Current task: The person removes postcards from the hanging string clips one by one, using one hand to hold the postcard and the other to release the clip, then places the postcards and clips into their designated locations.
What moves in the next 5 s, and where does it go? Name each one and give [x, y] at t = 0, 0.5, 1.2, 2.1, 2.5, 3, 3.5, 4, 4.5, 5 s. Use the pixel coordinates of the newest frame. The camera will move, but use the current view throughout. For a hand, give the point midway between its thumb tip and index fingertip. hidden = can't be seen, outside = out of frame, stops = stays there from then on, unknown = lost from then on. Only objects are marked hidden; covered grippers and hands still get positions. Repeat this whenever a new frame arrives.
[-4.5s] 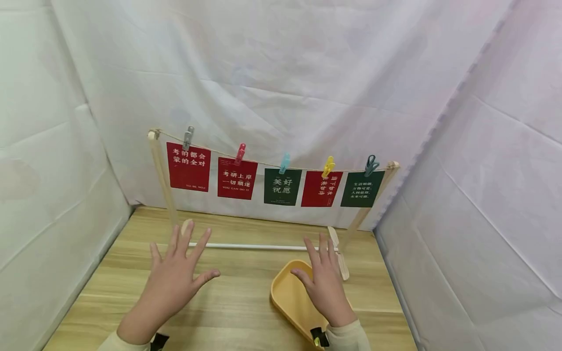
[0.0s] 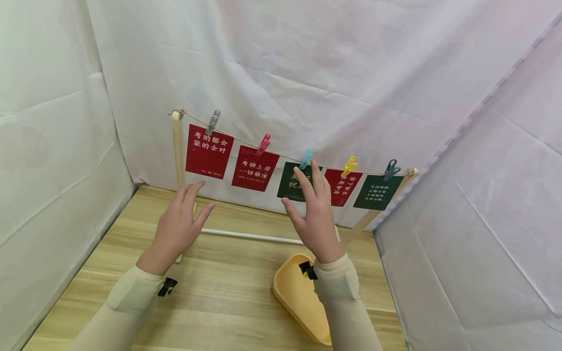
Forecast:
right hand: [288, 185] [286, 178] [278, 169] [277, 159] [272, 156] [271, 148] [270, 140] [261, 132] [249, 131] [239, 131]

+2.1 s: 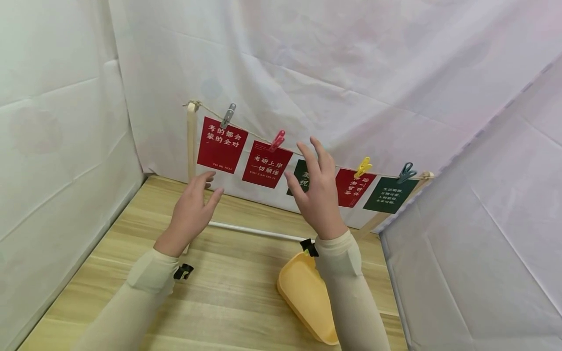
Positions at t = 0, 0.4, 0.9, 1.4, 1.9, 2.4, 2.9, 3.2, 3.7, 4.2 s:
right hand: [292, 157] [288, 153] [287, 145] [287, 137] [277, 129] [265, 127] [255, 127] [253, 126] [250, 121] [246, 116]

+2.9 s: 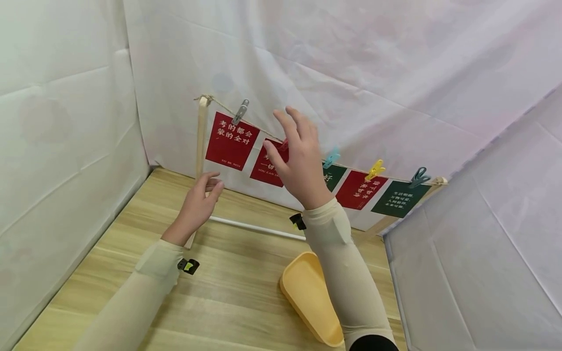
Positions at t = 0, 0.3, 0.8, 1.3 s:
right hand: [269, 125] [266, 124] [263, 118] [259, 113]

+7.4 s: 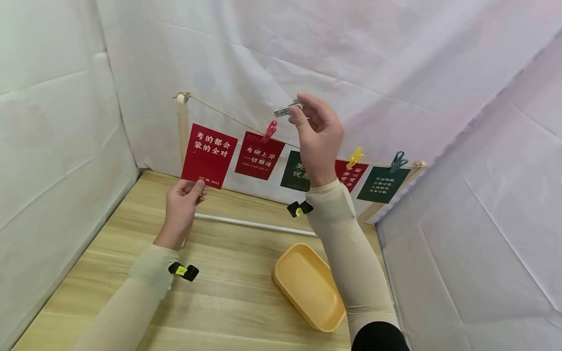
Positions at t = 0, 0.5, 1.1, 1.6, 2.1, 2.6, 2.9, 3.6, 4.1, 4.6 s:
red postcard reading 考的都会 蒙的全对: [208, 156] [210, 157] [209, 159] [208, 162] [209, 163] [210, 168] [211, 174] [211, 183] [210, 192] [207, 200]
translucent gray clothespin: [287, 110] [310, 118] [326, 131] [333, 151] [334, 158] [335, 161] [333, 167] [333, 181] [329, 190] [332, 198]
left hand: [201, 179] [202, 181] [202, 181] [200, 186] [202, 188] [203, 192] [204, 198] [203, 207] [202, 217] [199, 223]
right hand: [293, 100] [317, 110] [335, 125] [342, 146] [344, 154] [344, 158] [345, 164] [342, 178] [338, 188] [341, 195]

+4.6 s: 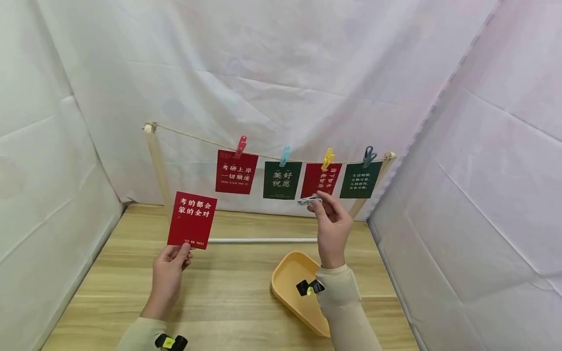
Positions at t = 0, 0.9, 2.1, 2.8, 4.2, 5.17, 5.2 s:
red postcard reading 考的都会 蒙的全对: [192, 220] [196, 230] [201, 248] [203, 260] [210, 272] stops
translucent gray clothespin: [309, 201] [313, 212] [320, 227] [319, 233] [307, 256] [299, 267] [299, 267]
left hand: [187, 244] [189, 253] [192, 273] [195, 286] [205, 299] stops
right hand: [317, 197] [322, 209] [328, 223] [326, 231] [303, 258] [298, 270] [297, 271]

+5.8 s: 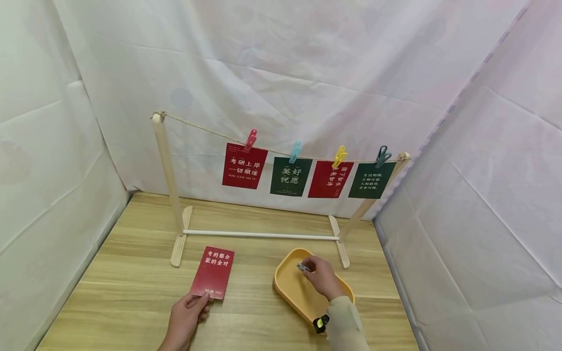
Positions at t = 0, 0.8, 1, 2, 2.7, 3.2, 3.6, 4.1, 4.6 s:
translucent gray clothespin: [303, 268] [304, 267] [302, 267] [295, 271] [295, 271] [294, 273] stops
left hand: [207, 295] [207, 299] [208, 300] [210, 305] [208, 297] [207, 291] [211, 280] [216, 259] [219, 229]
right hand: [302, 273] [305, 272] [304, 272] [298, 275] [296, 277] [294, 282] [291, 281] [295, 269] [297, 241]

